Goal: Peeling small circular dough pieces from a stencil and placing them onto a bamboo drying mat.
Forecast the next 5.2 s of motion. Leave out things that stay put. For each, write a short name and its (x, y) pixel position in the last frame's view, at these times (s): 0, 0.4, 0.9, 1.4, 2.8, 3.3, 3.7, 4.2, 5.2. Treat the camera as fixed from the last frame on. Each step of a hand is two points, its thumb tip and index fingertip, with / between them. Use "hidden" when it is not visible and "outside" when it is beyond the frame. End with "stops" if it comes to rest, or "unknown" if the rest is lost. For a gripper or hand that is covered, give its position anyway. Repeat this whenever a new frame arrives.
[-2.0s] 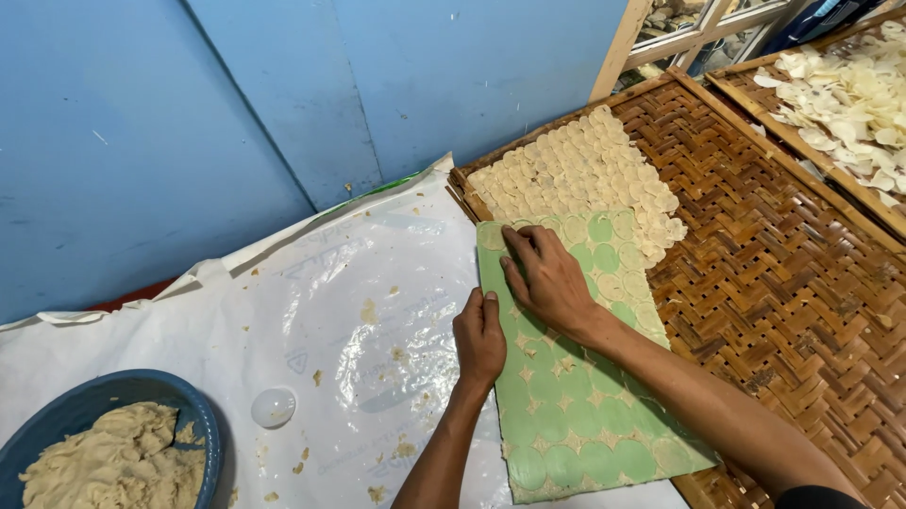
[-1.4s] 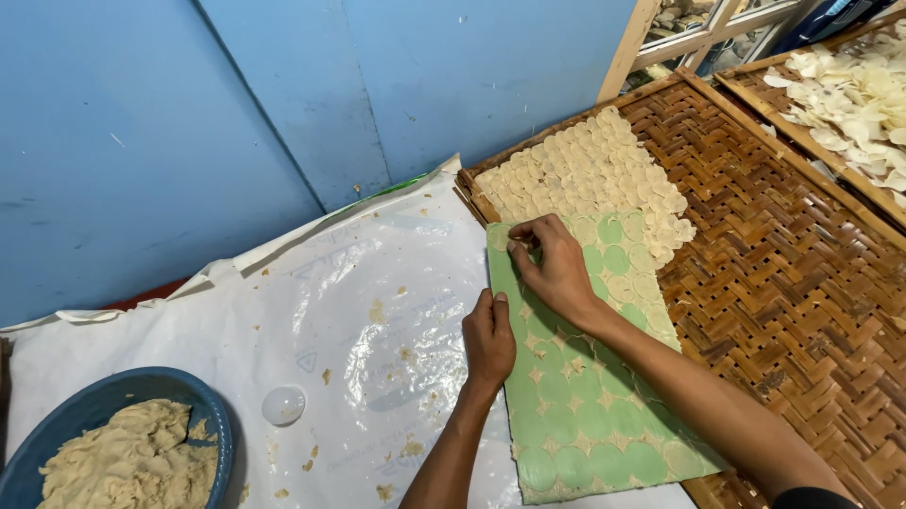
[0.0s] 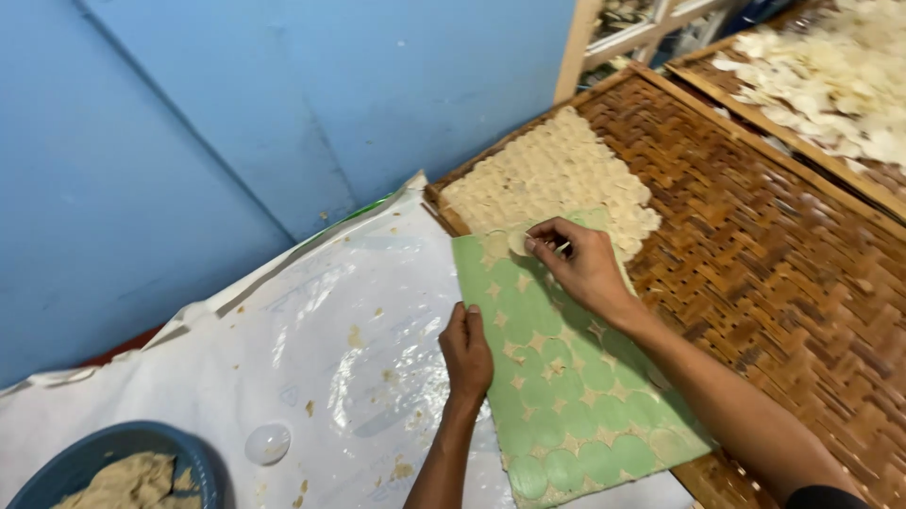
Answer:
small round dough piece: (520, 243) (650, 222) (656, 200) (648, 205) (648, 205) (648, 205) (648, 205) (648, 205) hidden
small round dough piece: (494, 245) (494, 245) (494, 245) (494, 245) (494, 245) (495, 245) (502, 242) (497, 250) (580, 173)
right hand: (533, 249)/(530, 236) (648, 238)/(645, 232) (659, 200)/(660, 195) (663, 195)/(670, 166) (524, 256)/(522, 248) (502, 249)/(502, 238) (500, 248)/(505, 241) (507, 255)/(504, 246) (588, 171)/(590, 165)

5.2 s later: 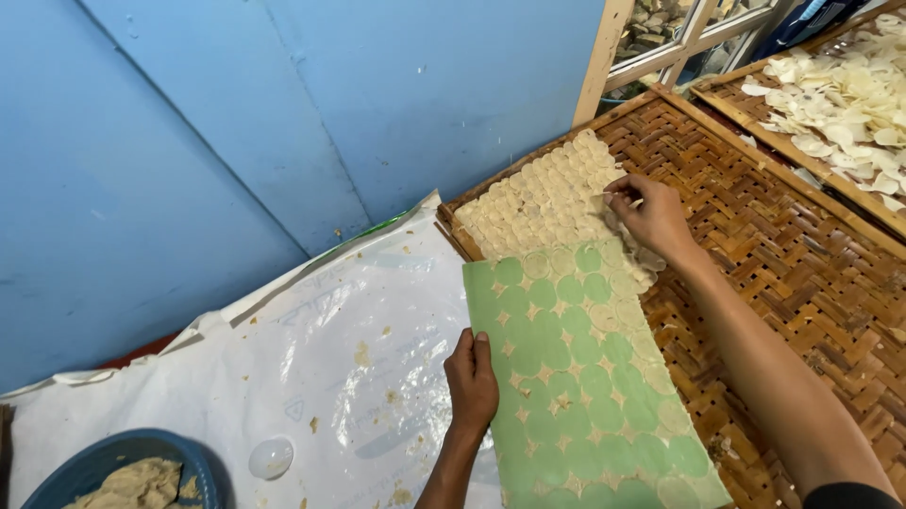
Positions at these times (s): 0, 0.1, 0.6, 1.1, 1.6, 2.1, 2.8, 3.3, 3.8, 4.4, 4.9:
green plastic stencil sheet: (580, 385) (578, 378) (567, 345) (571, 341) (570, 356) (580, 383) (590, 390) (588, 387) (587, 390) (577, 364) (575, 359)
small round dough piece: (600, 202) (600, 193) (595, 125) (597, 123) (600, 132) stops
small round dough piece: (535, 264) (535, 264) (535, 264) (535, 264) (535, 264) (535, 264) (544, 264) (544, 267) (570, 263) (612, 171) (606, 135)
left hand: (481, 338)/(491, 354) (480, 336)/(489, 353) (475, 330)/(486, 339) (480, 328)/(492, 333) (479, 327)/(490, 345) (483, 333)/(493, 346) (487, 335)/(498, 354) (486, 336)/(501, 355) (489, 336)/(502, 353) (484, 333)/(494, 347) (482, 334)/(492, 347)
right hand: (608, 201)/(611, 194) (607, 191)/(609, 188) (600, 126)/(601, 124) (607, 121)/(605, 119) (599, 160)/(589, 145) (546, 271)/(538, 248) (548, 269)/(550, 262) (549, 271)/(549, 264) (578, 263)/(574, 253) (619, 167)/(618, 165) (612, 134)/(611, 131)

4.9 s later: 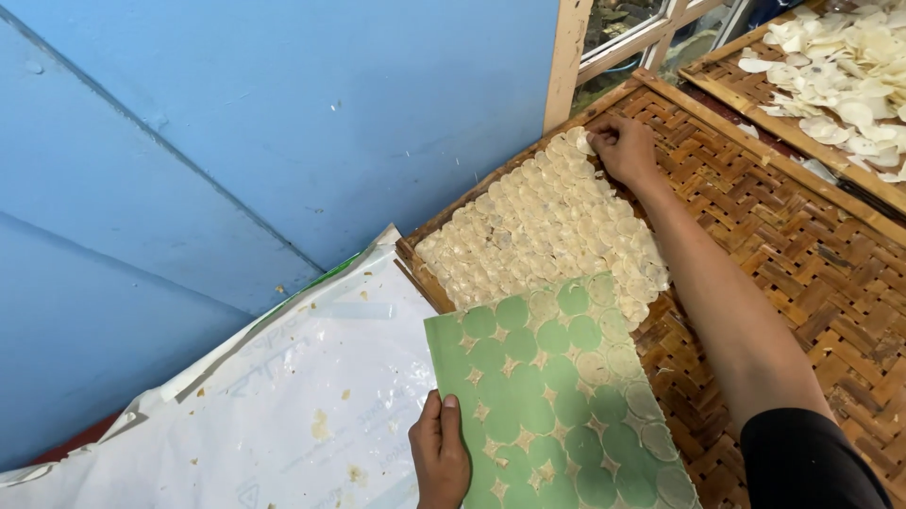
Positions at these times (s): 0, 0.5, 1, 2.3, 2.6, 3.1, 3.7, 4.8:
green plastic stencil sheet: (558, 427) (556, 429) (561, 442) (536, 349) stops
small round dough piece: (585, 143) (587, 124) stops
small round dough piece: (542, 305) (542, 305) (542, 305) (542, 305) (512, 224) stops
left hand: (451, 403)/(463, 416) (450, 405)/(464, 419) (447, 409)/(462, 426) (422, 315)/(439, 340) stops
right hand: (592, 139)/(592, 135) (594, 123)/(600, 113) (600, 139)/(603, 121) (517, 236)/(517, 224) (519, 232)/(522, 227) (520, 232)/(522, 221) (519, 236)/(521, 226) (525, 230)/(520, 226)

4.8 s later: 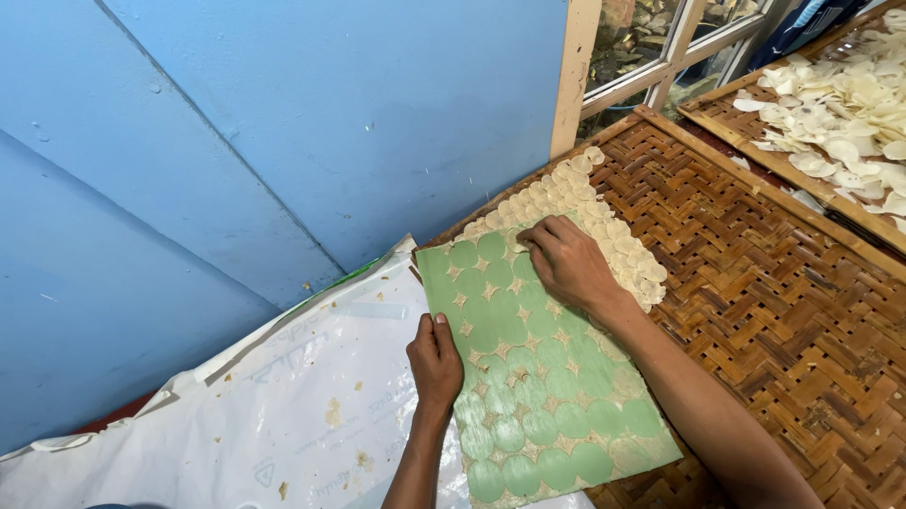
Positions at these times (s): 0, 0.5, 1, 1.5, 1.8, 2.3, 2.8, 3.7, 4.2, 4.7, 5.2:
small round dough piece: (520, 242) (520, 241) (519, 242) (519, 244) (516, 242) (531, 230) (553, 220) (592, 163) (593, 168) (590, 172) (587, 176)
right hand: (529, 243)/(525, 240) (526, 247)/(525, 244) (524, 246)/(526, 243) (526, 246)/(528, 242) (524, 243)/(522, 239) (531, 236)/(530, 226) (561, 218)/(561, 211) (592, 167)/(593, 161) (594, 169)/(595, 165) (591, 180)/(598, 166) (566, 240)/(571, 236)

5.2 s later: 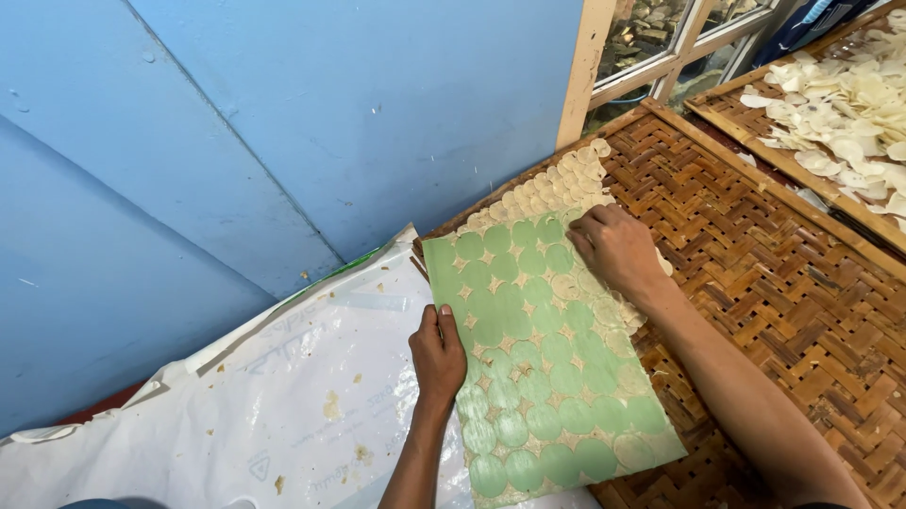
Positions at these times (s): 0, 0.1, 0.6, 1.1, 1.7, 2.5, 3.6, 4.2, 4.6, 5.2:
small round dough piece: (573, 221) (573, 221) (574, 222) (576, 219) (590, 215) (606, 171) (610, 164) stops
small round dough piece: (565, 287) (565, 287) (565, 287) (565, 287) (565, 287) (565, 287) (565, 287) (564, 287) (567, 287) (613, 229)
right hand: (573, 234)/(577, 230) (573, 234)/(577, 230) (575, 233)/(576, 230) (577, 229)/(582, 223) (590, 224)/(589, 215) (613, 168)/(613, 163) (605, 177)/(608, 158) (572, 289)/(574, 283) (575, 287)/(575, 277) (623, 223)/(619, 217)

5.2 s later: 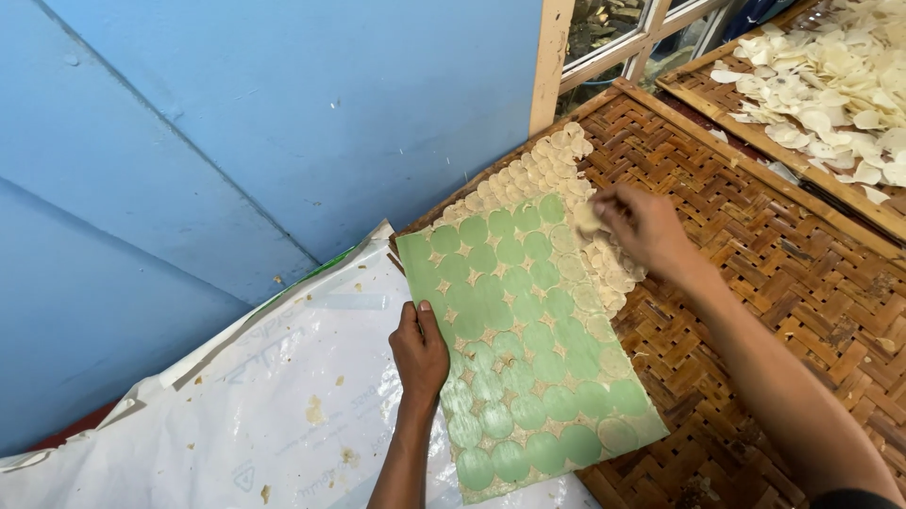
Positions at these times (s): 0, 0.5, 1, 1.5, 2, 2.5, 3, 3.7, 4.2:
small round dough piece: (587, 216) (585, 138) (581, 128) stops
right hand: (598, 210)/(593, 203) (589, 136)/(590, 133) (588, 120)/(592, 117) (594, 125)/(591, 112) (582, 237)/(577, 224) (571, 241)/(571, 233) (573, 237)/(575, 229) (583, 234)/(582, 225) (566, 240)/(573, 242)

